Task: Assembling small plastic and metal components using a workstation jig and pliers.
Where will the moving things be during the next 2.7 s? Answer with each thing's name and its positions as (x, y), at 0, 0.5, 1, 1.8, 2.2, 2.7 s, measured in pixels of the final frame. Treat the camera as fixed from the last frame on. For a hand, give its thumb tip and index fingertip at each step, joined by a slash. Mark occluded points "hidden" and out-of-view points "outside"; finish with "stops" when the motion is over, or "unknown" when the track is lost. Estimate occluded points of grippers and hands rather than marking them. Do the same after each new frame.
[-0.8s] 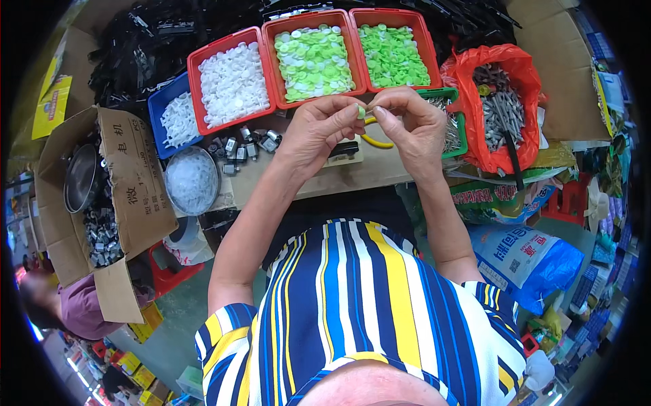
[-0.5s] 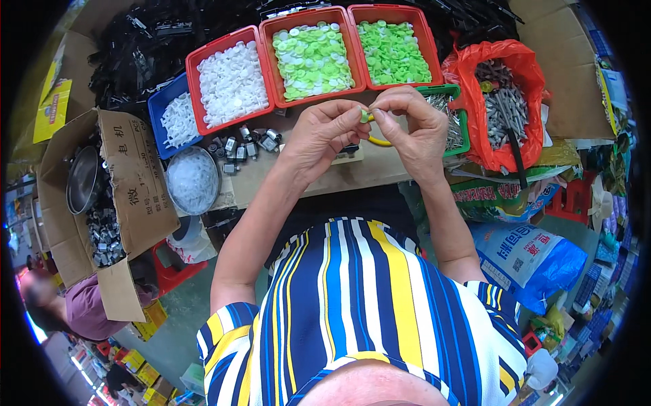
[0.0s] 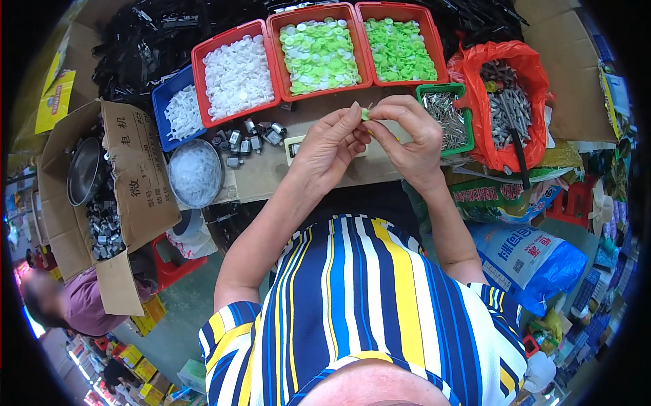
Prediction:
small green plastic gear: (364, 114) (353, 129) (321, 146) (324, 145) hidden hidden
thin metal axle pin: (369, 107) (355, 123) hidden hidden hidden hidden
left hand: (349, 104)/(362, 114) (360, 138)/(355, 111) (317, 163)/(310, 140) (322, 169)/(328, 150) (319, 168)/(324, 152) (323, 165)/(328, 150)
right hand: (371, 123)/(374, 112) (361, 136)/(365, 127) (341, 144)/(342, 138) (339, 145)/(338, 138) (336, 148)/(329, 140) (341, 144)/(333, 136)

